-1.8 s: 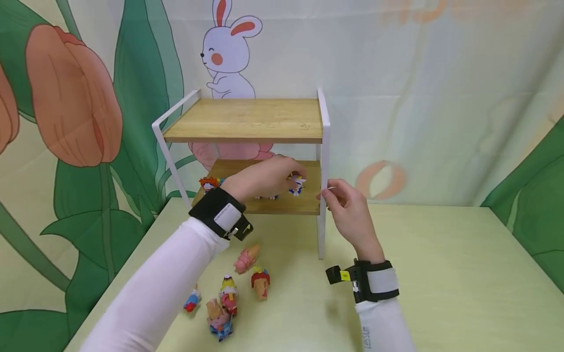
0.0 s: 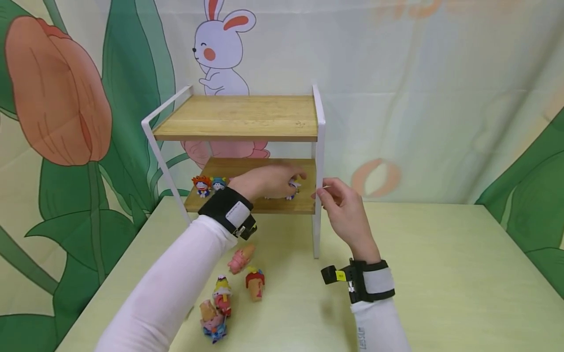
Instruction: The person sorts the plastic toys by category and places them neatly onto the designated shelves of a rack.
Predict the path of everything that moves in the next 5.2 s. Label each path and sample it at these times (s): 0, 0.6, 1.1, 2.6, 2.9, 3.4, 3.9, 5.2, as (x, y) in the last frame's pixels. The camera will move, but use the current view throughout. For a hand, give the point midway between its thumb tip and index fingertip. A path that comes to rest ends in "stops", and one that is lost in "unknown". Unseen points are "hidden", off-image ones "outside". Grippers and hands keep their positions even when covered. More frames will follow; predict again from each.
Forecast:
yellow alien ice cream cone toy: (256, 285) (256, 285) (256, 285) (256, 285) (256, 285) (256, 285) (257, 287) (268, 269)
left hand: (294, 184) (296, 179) (287, 184) (261, 242) (262, 251) (258, 256) (261, 262) (274, 252)

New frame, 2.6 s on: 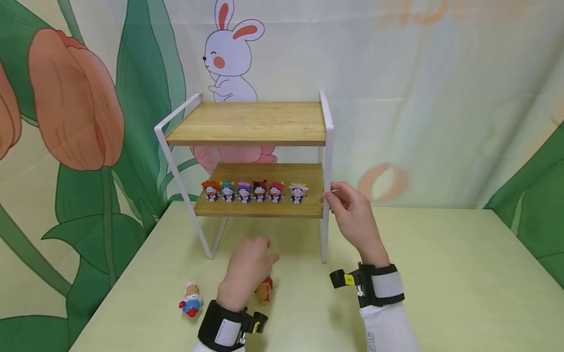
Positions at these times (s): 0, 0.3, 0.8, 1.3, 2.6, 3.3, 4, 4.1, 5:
yellow alien ice cream cone toy: (265, 289) (265, 289) (265, 289) (266, 291) (278, 273) (280, 259) (278, 256) (278, 255) (281, 249)
left hand: (269, 246) (270, 254) (266, 260) (269, 266) (282, 256) (284, 245) (284, 242) (284, 241) (285, 232)

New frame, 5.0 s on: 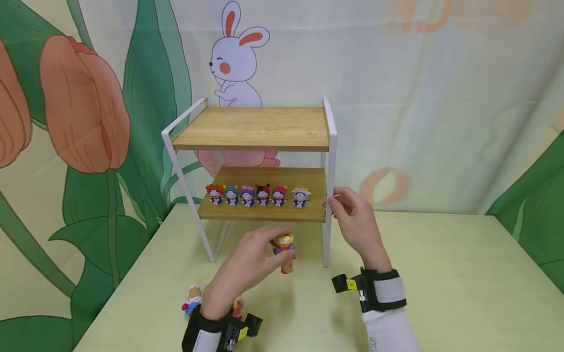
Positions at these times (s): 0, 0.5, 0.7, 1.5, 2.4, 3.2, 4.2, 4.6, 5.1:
yellow alien ice cream cone toy: (285, 252) (287, 222) (291, 206) (311, 126) (314, 109) stops
left hand: (288, 236) (290, 210) (293, 197) (311, 123) (315, 110) (314, 108) (316, 109) (310, 103) (278, 109)

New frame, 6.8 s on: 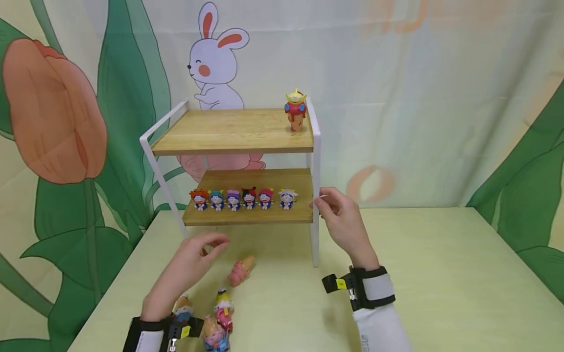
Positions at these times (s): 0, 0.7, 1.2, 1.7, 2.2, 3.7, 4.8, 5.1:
pink ice cream cone toy: (241, 270) (241, 270) (245, 277) (247, 281) (249, 285) (243, 261) stops
left hand: (229, 236) (245, 264) (244, 267) (247, 269) (246, 276) (244, 248) stops

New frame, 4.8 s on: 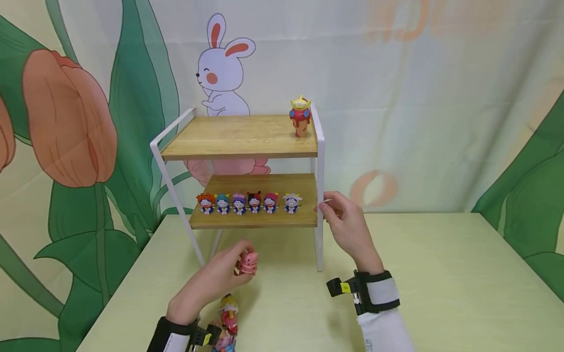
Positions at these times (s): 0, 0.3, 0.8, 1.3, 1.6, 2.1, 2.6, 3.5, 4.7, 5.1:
pink ice cream cone toy: (248, 264) (248, 261) (251, 225) (263, 165) (264, 136) (265, 116) (270, 115) stops
left hand: (251, 255) (252, 252) (255, 220) (265, 166) (267, 139) (268, 119) (271, 117) (275, 118) (271, 110) (243, 116)

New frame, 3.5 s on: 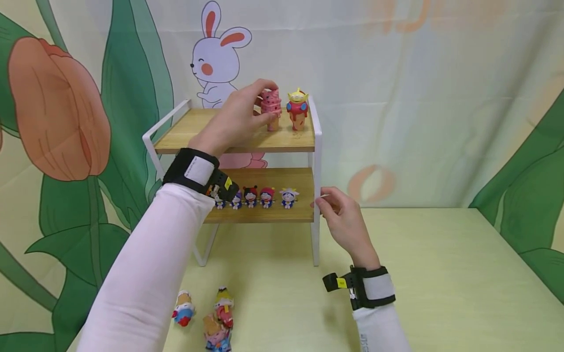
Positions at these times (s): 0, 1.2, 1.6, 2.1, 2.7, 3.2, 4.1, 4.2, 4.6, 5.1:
red, white and yellow ice cream toy: (224, 307) (224, 307) (224, 307) (224, 307) (224, 307) (224, 307) (232, 305) (233, 304) (237, 303) (233, 298)
left hand: (272, 111) (268, 103) (238, 109) (212, 172) (212, 253) (223, 281) (237, 292) (238, 292) (242, 291) (238, 289)

